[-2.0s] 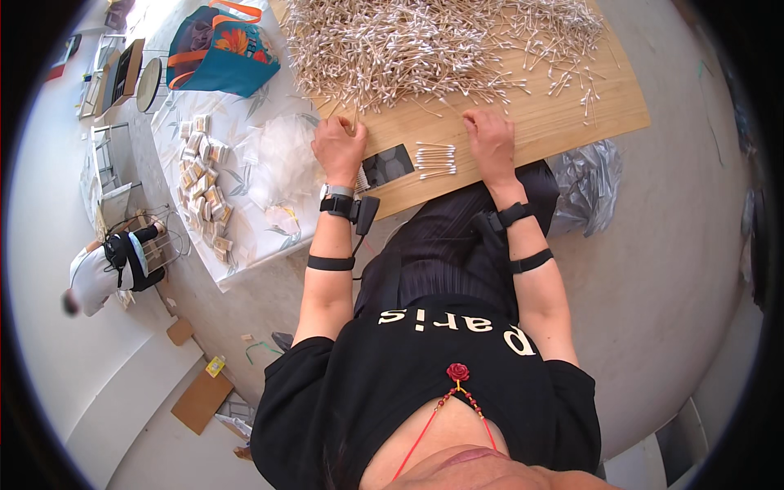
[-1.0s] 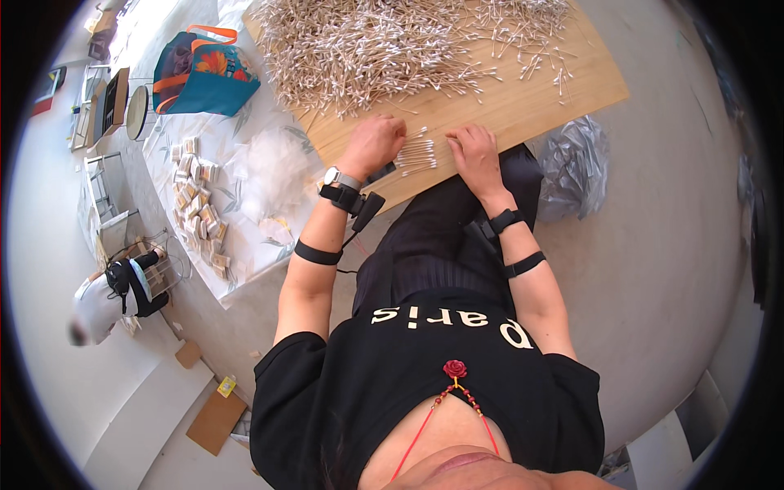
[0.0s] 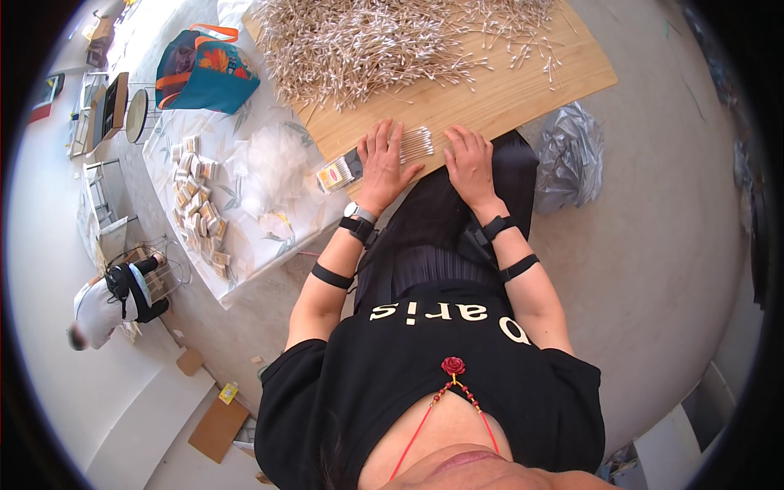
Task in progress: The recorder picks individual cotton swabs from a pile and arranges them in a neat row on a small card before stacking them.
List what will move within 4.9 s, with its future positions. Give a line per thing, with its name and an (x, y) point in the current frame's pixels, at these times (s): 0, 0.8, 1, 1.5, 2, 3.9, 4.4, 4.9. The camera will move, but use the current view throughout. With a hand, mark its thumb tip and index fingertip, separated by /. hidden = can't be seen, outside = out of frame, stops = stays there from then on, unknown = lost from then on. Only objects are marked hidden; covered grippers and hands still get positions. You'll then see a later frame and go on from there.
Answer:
left hand: (419, 165)/(402, 125) (419, 163)/(375, 132) (417, 162)/(380, 130) (418, 160)/(377, 122) (419, 162)/(395, 121) (411, 160)/(381, 127) (413, 159)/(388, 126) (411, 155)/(394, 126)
right hand: (447, 152)/(448, 131) (420, 155)/(433, 118) stops

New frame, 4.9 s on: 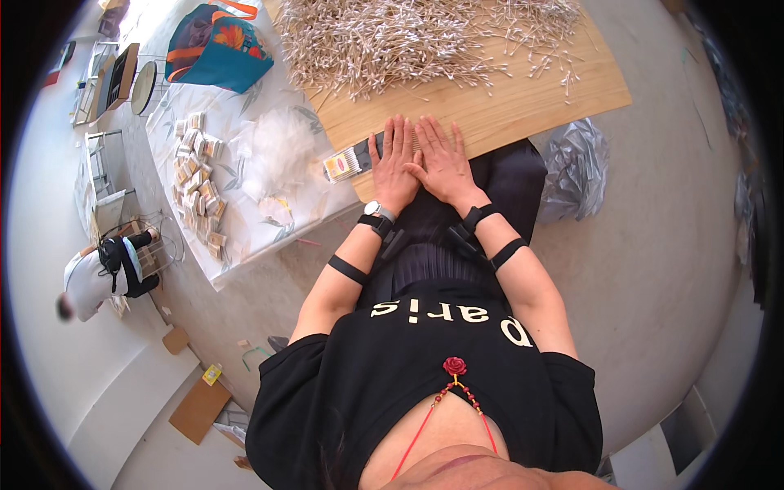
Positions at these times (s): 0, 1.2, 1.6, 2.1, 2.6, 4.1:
left hand: (421, 153)/(407, 121) (398, 155)/(384, 123) (401, 156)/(387, 126) (424, 162)/(399, 126) unknown

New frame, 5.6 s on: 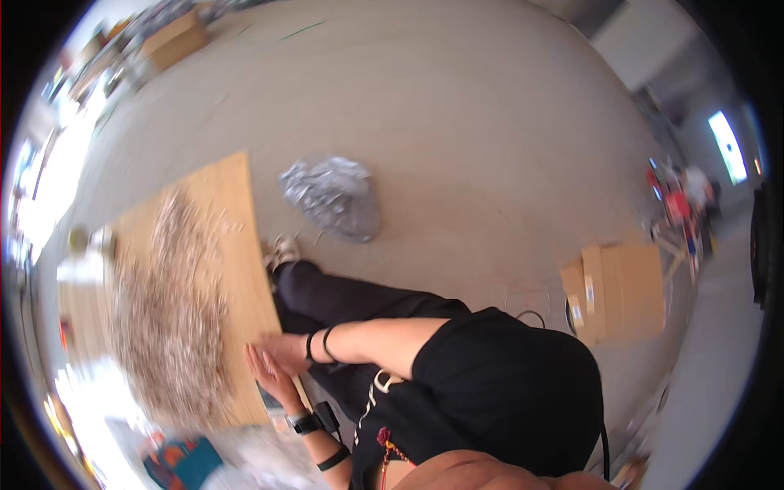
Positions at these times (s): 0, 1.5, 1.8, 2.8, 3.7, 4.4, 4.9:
left hand: (265, 358)/(249, 349) (299, 414)/(280, 429) (295, 399)/(273, 417) unknown
right hand: (274, 379)/(253, 364) (294, 398)/(261, 380) (298, 397)/(263, 385) (296, 398)/(262, 387) (296, 401)/(269, 397) stops

